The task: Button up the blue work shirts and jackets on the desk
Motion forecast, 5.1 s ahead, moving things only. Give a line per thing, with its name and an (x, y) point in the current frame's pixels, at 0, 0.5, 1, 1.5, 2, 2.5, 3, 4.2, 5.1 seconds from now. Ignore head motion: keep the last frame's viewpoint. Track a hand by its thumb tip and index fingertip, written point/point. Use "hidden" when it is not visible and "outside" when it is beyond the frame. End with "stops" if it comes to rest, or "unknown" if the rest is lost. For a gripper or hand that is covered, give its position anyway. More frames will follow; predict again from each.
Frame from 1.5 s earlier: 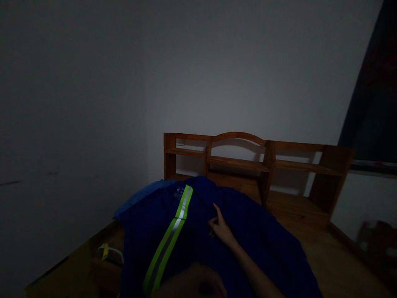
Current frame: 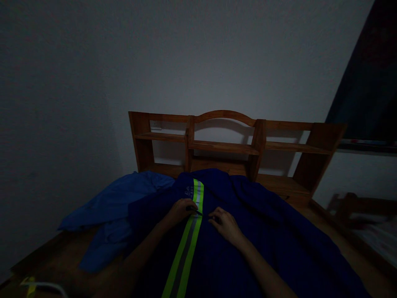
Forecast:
dark blue work jacket with reflective stripe: (223, 238) (225, 239) (228, 247) stops
left hand: (197, 213)/(198, 210) (189, 201)/(194, 200) (202, 217)/(208, 213) (204, 218)/(206, 218) (204, 216)/(207, 215) stops

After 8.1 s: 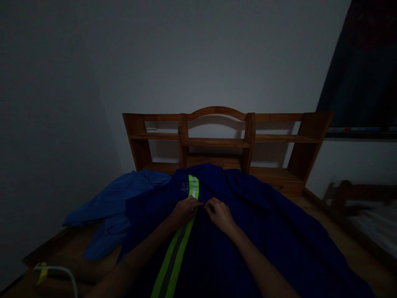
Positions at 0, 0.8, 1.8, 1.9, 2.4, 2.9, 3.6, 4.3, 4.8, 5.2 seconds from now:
left hand: (197, 207)/(205, 204) (227, 210)/(229, 211) (227, 209)/(228, 208) (227, 208)/(228, 207) (226, 208)/(227, 207) (226, 207)/(231, 203) stops
right hand: (209, 208)/(206, 208) (232, 213)/(228, 207) (234, 208)/(232, 210) (234, 208)/(232, 210) (233, 207)/(230, 209) (234, 206)/(231, 208) (235, 206)/(232, 208) stops

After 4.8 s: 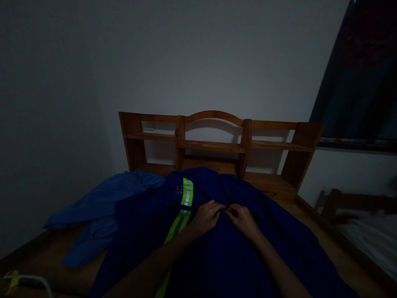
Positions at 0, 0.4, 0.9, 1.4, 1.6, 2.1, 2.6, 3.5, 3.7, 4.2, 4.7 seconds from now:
dark blue work jacket with reflective stripe: (212, 239) (212, 239) (212, 239) (209, 236) (206, 236) (202, 231) (206, 234) (207, 239) stops
left hand: (220, 213)/(226, 208) (219, 213)/(226, 208) (223, 214)/(226, 212) (217, 216)/(217, 214) (203, 214)/(204, 216) (219, 228)/(214, 217) (208, 210)/(211, 205) (227, 221)/(231, 218) (227, 222)/(229, 218) (226, 219)/(230, 215) (225, 220)/(230, 215)
right hand: (228, 211)/(228, 214) (227, 211)/(227, 215) (227, 213)/(227, 216) (233, 224)/(228, 218) (255, 226)/(243, 215) (260, 187)/(264, 176) (236, 223)/(232, 214) (234, 222)/(234, 223) (234, 218)/(234, 219) stops

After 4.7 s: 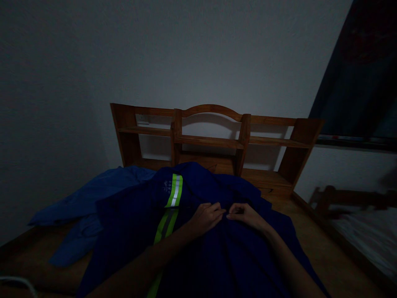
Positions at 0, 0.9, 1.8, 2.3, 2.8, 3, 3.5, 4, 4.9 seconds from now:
left hand: (221, 217)/(226, 211) (222, 218)/(225, 217) (221, 217)/(226, 215) (221, 218)/(225, 215) (220, 219)/(223, 218) (220, 219)/(222, 219) (222, 218)/(221, 220) (222, 219)/(225, 216) (220, 221)/(223, 219)

